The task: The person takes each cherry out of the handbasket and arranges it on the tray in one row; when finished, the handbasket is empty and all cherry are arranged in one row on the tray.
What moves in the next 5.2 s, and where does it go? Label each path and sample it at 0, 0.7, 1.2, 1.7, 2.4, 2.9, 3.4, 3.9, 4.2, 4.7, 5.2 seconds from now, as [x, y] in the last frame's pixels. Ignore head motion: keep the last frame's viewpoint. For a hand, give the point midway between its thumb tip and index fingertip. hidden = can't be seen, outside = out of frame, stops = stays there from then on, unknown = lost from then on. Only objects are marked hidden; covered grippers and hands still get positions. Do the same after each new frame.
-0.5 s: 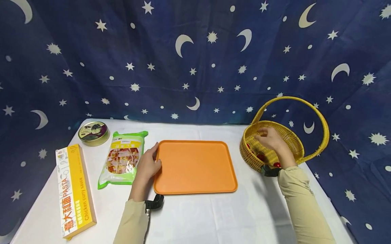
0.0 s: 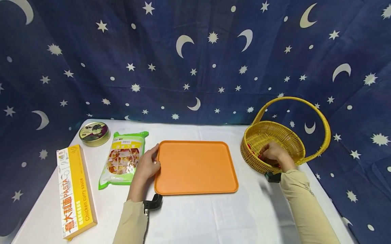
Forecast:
red cherry: [261, 157] [240, 130] [185, 142] [178, 146] stops
red cherry: [249, 146] hidden hidden hidden hidden hidden hidden hidden hidden [249, 140] [246, 131]
right hand: [264, 157] [242, 131] [186, 144] [179, 148] [180, 147] [201, 140] [245, 131] [252, 145] [249, 147] [251, 141] [246, 134]

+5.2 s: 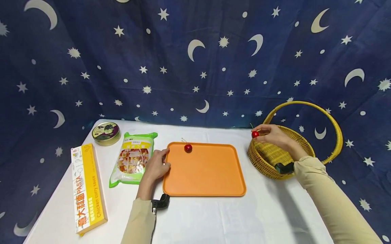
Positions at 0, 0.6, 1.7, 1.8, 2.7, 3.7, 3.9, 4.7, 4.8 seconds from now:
red cherry: [255, 134] [204, 144] [195, 148] stops
red cherry: hidden hidden hidden hidden hidden [262, 148] [264, 148] [245, 129] [235, 132]
right hand: [255, 137] [204, 147] [203, 144] [209, 141] [265, 152] [263, 148] [265, 148] [247, 129] [237, 132]

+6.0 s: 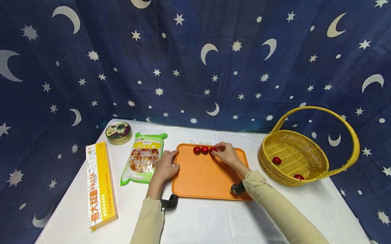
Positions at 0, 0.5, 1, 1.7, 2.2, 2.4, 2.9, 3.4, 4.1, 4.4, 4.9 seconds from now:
red cherry: [277, 161] [277, 161] [277, 161] [277, 161] [277, 160] [276, 160] [275, 149] [271, 142] [226, 148] [222, 150] [220, 152]
right hand: [214, 151] [215, 151] [223, 147] [276, 139] [280, 160] [279, 163] [275, 150] [270, 143] [227, 148] [224, 150] [222, 149]

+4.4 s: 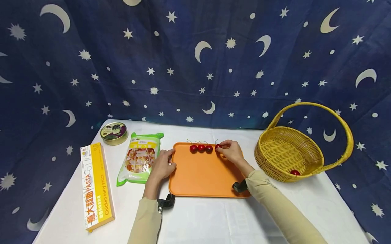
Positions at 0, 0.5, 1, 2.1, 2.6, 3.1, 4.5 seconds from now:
right hand: [220, 148] [219, 148] [221, 148] [257, 139] [284, 159] [279, 168] [228, 144]

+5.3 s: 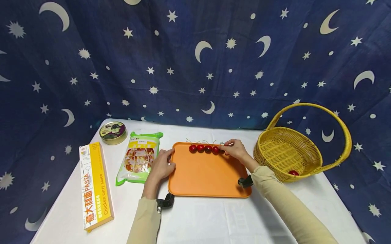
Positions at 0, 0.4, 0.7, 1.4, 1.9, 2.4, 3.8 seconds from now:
red cherry: [294, 173] [294, 173] [294, 173] hidden hidden [296, 168] [234, 142]
right hand: [223, 148] [222, 148] [227, 145] [270, 144] [291, 171] [289, 173] [235, 143]

